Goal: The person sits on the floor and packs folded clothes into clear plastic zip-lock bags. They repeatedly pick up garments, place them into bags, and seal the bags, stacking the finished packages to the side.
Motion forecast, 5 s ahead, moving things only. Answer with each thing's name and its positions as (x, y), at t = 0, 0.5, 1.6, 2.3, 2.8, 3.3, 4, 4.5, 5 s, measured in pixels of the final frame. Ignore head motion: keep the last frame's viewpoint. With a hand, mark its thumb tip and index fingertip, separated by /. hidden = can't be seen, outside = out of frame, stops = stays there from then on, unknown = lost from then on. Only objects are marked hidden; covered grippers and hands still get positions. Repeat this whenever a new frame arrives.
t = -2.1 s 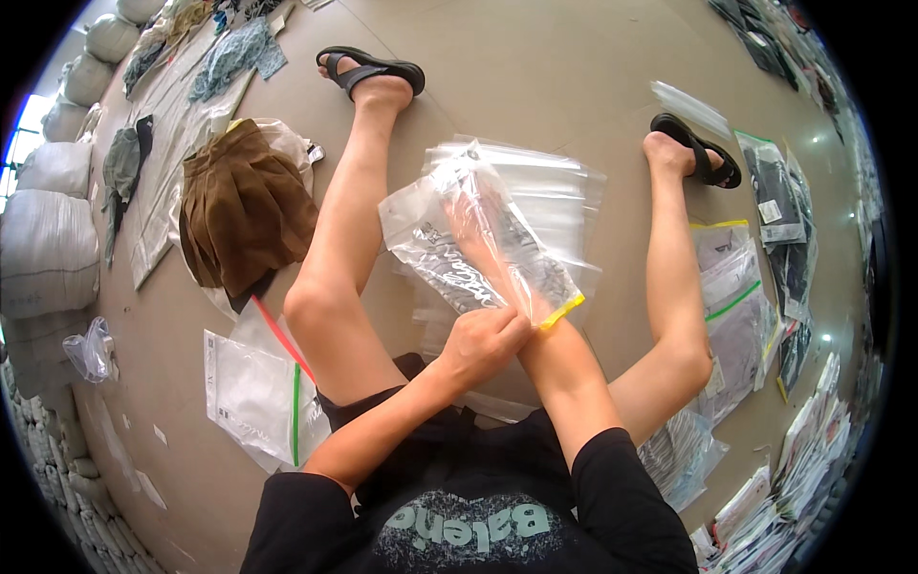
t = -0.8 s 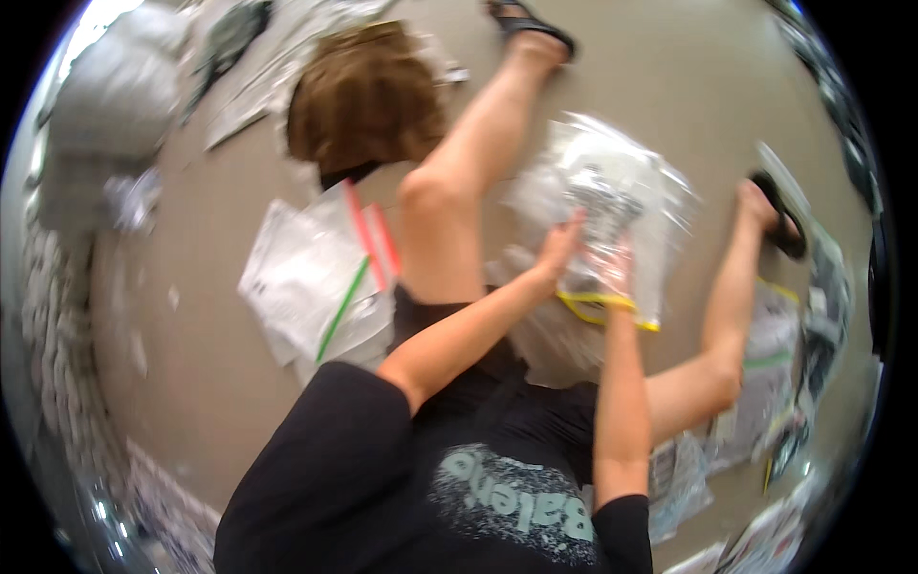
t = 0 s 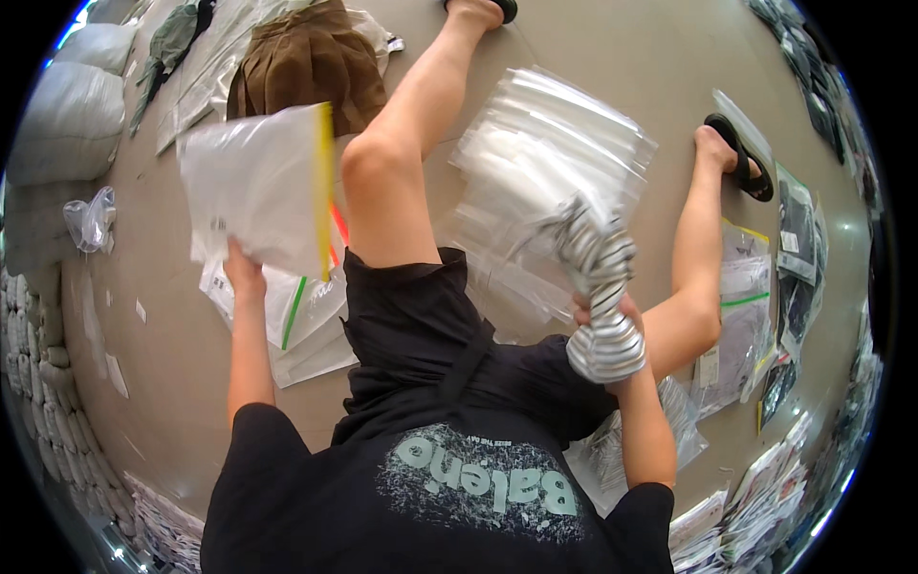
frosted bag with yellow zipper: (261, 189) (262, 221) stops
gray and white striped garment: (600, 294) (666, 320) (567, 319) (582, 288) (576, 302) (573, 311) (568, 318) (568, 316) (536, 298)
clear zip-lock bag: hidden (526, 267) (555, 205) (574, 222) (573, 228) (558, 237) (542, 240) (539, 242) (576, 251)
left hand: (232, 229)/(247, 228) (465, 288)/(467, 276) (540, 241)/(548, 235) (522, 265)/(536, 262) (506, 267)/(508, 263) (543, 296)/(543, 292) (541, 307)/(537, 303) (513, 286)/(515, 281) (494, 272)/(508, 268)
right hand: (626, 306)/(584, 283) (660, 358)/(658, 308) (576, 333)/(577, 323) (558, 292)/(561, 293) (569, 314)/(570, 313) (566, 322)/(566, 321) (559, 326)/(560, 325) (567, 326)/(565, 323) (564, 330)/(549, 293)

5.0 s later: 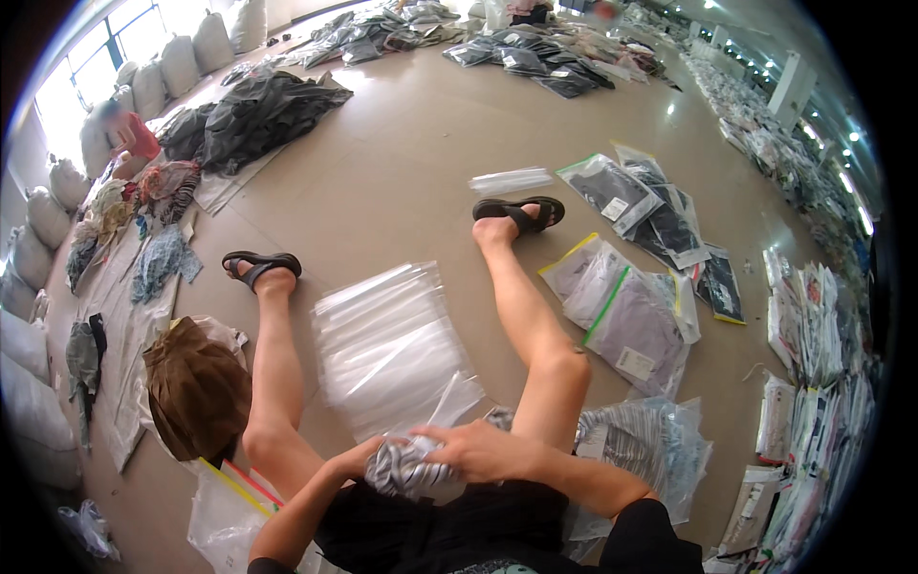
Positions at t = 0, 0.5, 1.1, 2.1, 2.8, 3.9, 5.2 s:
gray and white striped garment: (416, 466) (417, 470) (434, 411) (388, 326) (408, 355) (410, 356) (398, 366)
clear zip-lock bag: (423, 416) (416, 423) (376, 386) (390, 337) (418, 364) (416, 363) (391, 360)
left hand: (402, 462)/(412, 452) (360, 403)/(369, 407) (420, 423)/(423, 403) (382, 406)/(382, 401) (387, 440)/(387, 426) (394, 433)/(381, 424) (358, 373)/(353, 332)
right hand: (459, 469)/(425, 456) (442, 484)/(419, 466) (442, 404)/(432, 397) (407, 339)/(422, 310) (459, 423)/(460, 420) (497, 390)/(493, 386) (443, 353)/(425, 354)

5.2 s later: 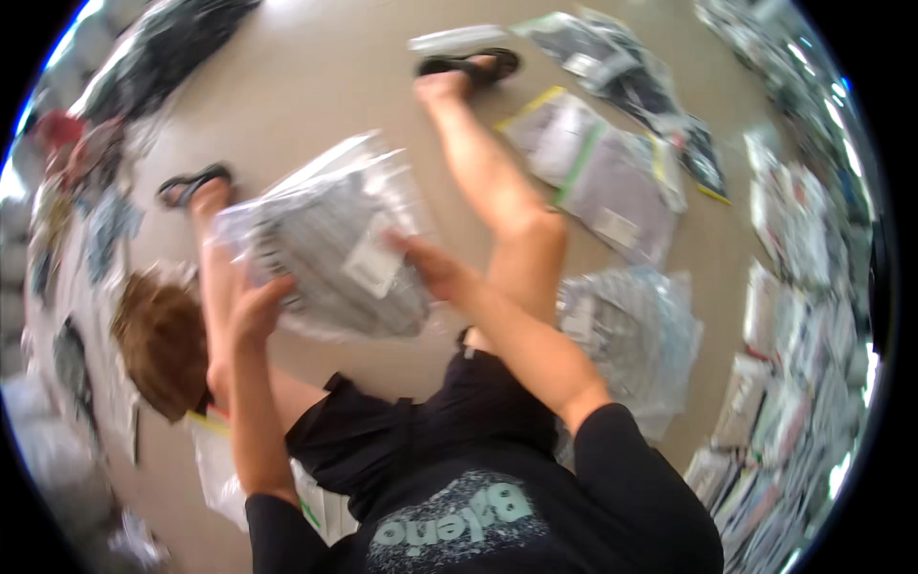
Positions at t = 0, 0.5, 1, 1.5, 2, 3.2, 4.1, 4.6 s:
gray and white striped garment: (341, 255) (656, 312) (591, 314) stops
clear zip-lock bag: (333, 251) (651, 318) (595, 321) stops
frosted bag with green zipper: (620, 194) (620, 194) (624, 188) (411, 59) (312, 223) (323, 243) (312, 243) (317, 248)
lavender garment: (621, 197) (621, 197) (627, 193) (403, 53) (314, 222) (324, 244) (311, 243) (321, 247)
left hand: (290, 276)/(280, 230) (377, 285)/(373, 255) (355, 284)/(348, 262) (271, 259)/(308, 250) (335, 269)/(338, 270) (389, 294)/(374, 287) (366, 274)/(357, 277) (302, 299)/(301, 302)
right hand: (383, 230)/(368, 235) (692, 327)/(673, 313) (596, 178)/(610, 174) (469, 82)/(452, 67) (377, 283)/(389, 293) (422, 214)/(423, 220) (348, 235)/(345, 201) (340, 249)/(345, 202)

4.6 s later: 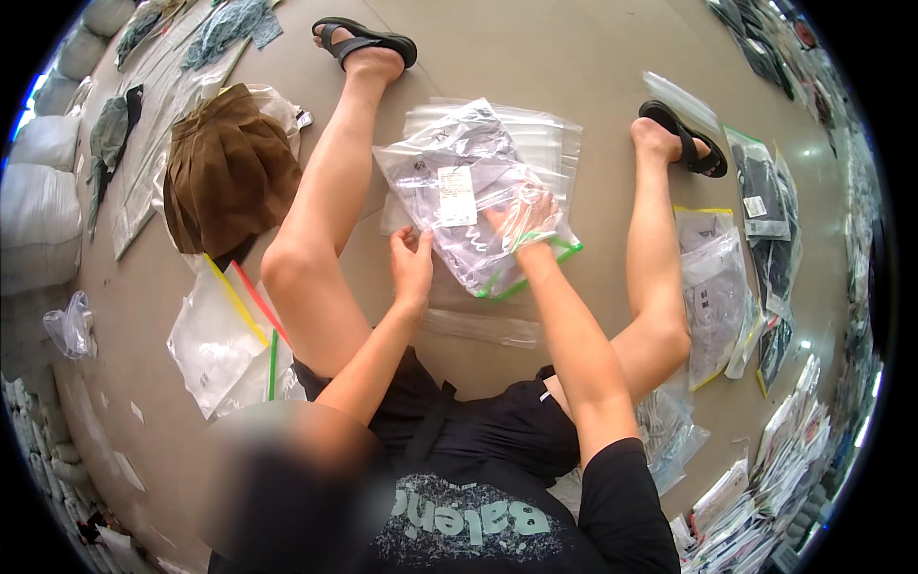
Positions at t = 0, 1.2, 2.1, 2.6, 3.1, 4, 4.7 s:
frosted bag with green zipper: (476, 198) (496, 217) (227, 272) (272, 367) stops
lavender garment: (470, 194) (487, 199) (473, 310) (581, 256) (555, 431) (537, 406) (547, 406)
clear zip-lock bag: hidden hidden (469, 265) (469, 265) (494, 302) (537, 325) (534, 336)
left hand: (422, 229)/(414, 228) (446, 209)/(495, 208) (170, 322)/(183, 309) (307, 353)/(296, 363) (505, 356)/(508, 347) (478, 369)/(474, 365) (493, 382)/(500, 375)
right hand: (486, 209)/(522, 173) (468, 230)/(509, 187) (510, 368)/(507, 309) (605, 329)/(616, 279) (618, 431)/(599, 419) (546, 413)/(547, 409) (529, 410)/(531, 407)

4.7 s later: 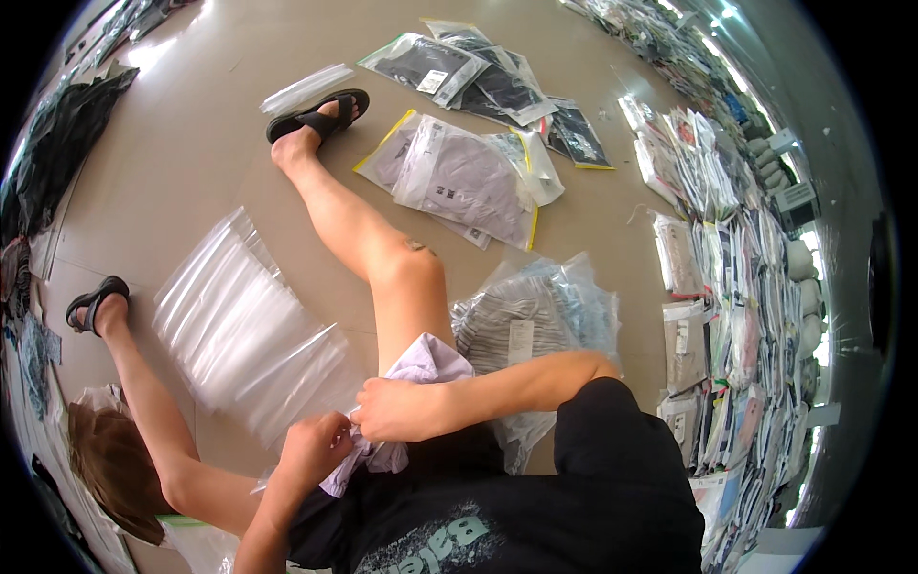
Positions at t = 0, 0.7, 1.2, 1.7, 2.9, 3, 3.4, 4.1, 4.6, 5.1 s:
lavender garment: (394, 409) (332, 481) (333, 478) (344, 472) (305, 316) (303, 316) (283, 300) (271, 301) (267, 287) (263, 304)
clear zip-lock bag: (298, 395) (303, 394) (301, 399) (321, 380) (312, 344) (306, 340) (272, 298) (268, 306) (271, 302) (264, 311)
left hand: (344, 437)/(343, 427) (322, 445)/(328, 435) (232, 418)/(240, 411) (291, 432)/(290, 418) (361, 436)/(360, 407) (338, 433)/(334, 409) (278, 398)/(273, 395) (280, 403)/(275, 401) (258, 409)/(256, 405) (320, 367)/(313, 361)
right hand: (385, 427)/(386, 423) (379, 449)/(340, 462) (375, 455)/(340, 459) (364, 444)/(323, 454) (295, 381)/(296, 333) (283, 373)/(283, 325) (255, 331)/(274, 278) (257, 305)/(254, 270) (249, 369)/(235, 338) (333, 335)/(353, 339)

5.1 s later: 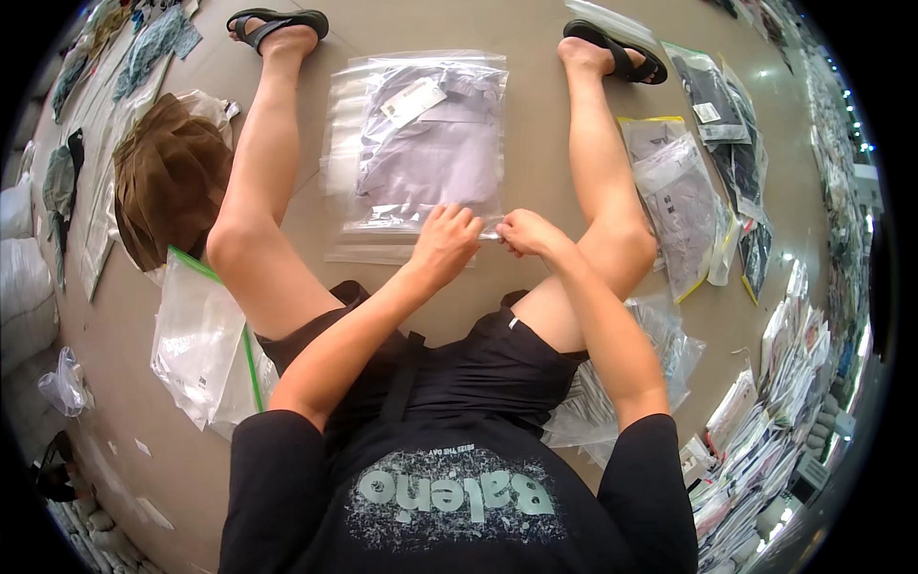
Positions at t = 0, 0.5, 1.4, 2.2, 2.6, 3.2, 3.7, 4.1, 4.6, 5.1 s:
lavender garment: (430, 143) (439, 147) (364, 135) (565, 201) stops
clear zip-lock bag: (430, 151) (439, 151) (366, 143) (564, 204) stops
yellow-zipper bag of lavender clothing: (677, 208) (677, 208) (677, 208) (680, 202) (737, 205) (393, 140) (389, 143) (391, 152) stops
left hand: (472, 241)/(472, 230) (394, 241)/(391, 233) (314, 103)/(325, 73) (394, 202)/(399, 179) (404, 199)/(405, 178) (398, 187)/(398, 181) (422, 227)/(429, 243) (417, 244)/(413, 263) (451, 234)/(426, 225) (445, 221)/(438, 217)
right hand: (500, 224)/(512, 242) (514, 236)/(520, 242) (488, 112)/(468, 100) (657, 226)/(678, 209) (756, 201)/(750, 204) (437, 165)/(446, 190) (437, 218)/(438, 232) (462, 189)/(463, 200) (503, 156)/(500, 165) (471, 208)/(471, 218)

